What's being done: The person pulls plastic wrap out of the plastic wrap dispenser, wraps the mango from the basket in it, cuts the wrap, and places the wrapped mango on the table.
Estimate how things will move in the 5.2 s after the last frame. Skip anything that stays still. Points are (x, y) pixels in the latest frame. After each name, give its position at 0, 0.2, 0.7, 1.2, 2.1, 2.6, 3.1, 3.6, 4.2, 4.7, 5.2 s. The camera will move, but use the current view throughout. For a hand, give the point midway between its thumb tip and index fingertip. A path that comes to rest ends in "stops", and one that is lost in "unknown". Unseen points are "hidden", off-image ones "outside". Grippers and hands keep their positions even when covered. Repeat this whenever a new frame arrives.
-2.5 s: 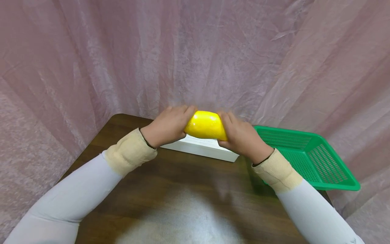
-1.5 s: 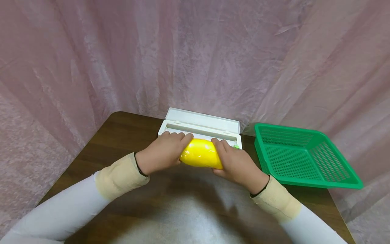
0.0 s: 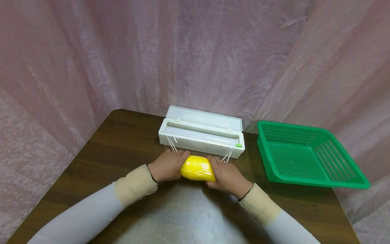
yellow mango: (197, 168) (198, 167) (199, 164) (199, 161) (203, 159) (202, 156) (200, 151) (200, 145) (200, 140) stops
clear plastic wrap sheet: (199, 151) (199, 151) (199, 148) (200, 149) (202, 149) (202, 148) (200, 148) (196, 145) (197, 141) (201, 140) (202, 140)
left hand: (183, 166) (183, 166) (183, 163) (187, 160) (196, 159) (197, 155) (197, 149) (198, 138) (196, 131) (197, 128) (196, 139)
right hand: (205, 170) (206, 169) (206, 167) (206, 165) (207, 162) (204, 159) (203, 154) (205, 147) (207, 140) stops

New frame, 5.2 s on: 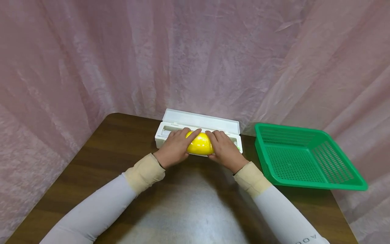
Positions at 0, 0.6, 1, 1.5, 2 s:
left hand: (193, 142) (190, 141) (188, 140) (185, 138) (186, 136)

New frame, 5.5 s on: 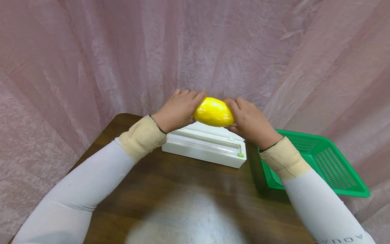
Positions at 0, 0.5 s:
yellow mango: (214, 113) (215, 121)
left hand: (199, 109) (199, 117)
right hand: (224, 114) (225, 124)

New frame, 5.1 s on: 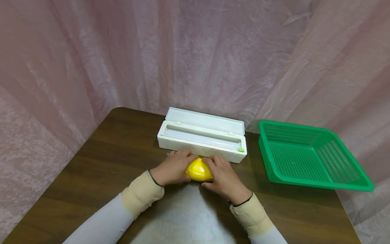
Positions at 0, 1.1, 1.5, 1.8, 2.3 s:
yellow mango: (199, 169) (202, 160) (202, 157) (203, 154) (203, 148)
clear plastic wrap sheet: (200, 155) (202, 153) (202, 151) (202, 151) (202, 147)
left hand: (193, 167) (192, 158) (192, 154) (192, 154) (193, 147)
right hand: (200, 171) (207, 162) (209, 156) (211, 154) (210, 153)

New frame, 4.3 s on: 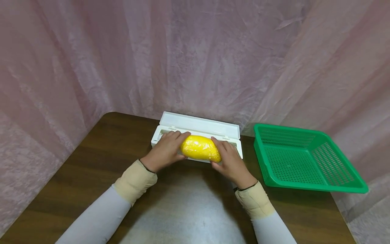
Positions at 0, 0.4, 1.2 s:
yellow mango: (200, 148) (200, 147) (202, 137)
clear plastic wrap sheet: (200, 148) (200, 147) (202, 140)
left hand: (187, 146) (186, 145) (188, 137)
right hand: (210, 150) (210, 147) (211, 139)

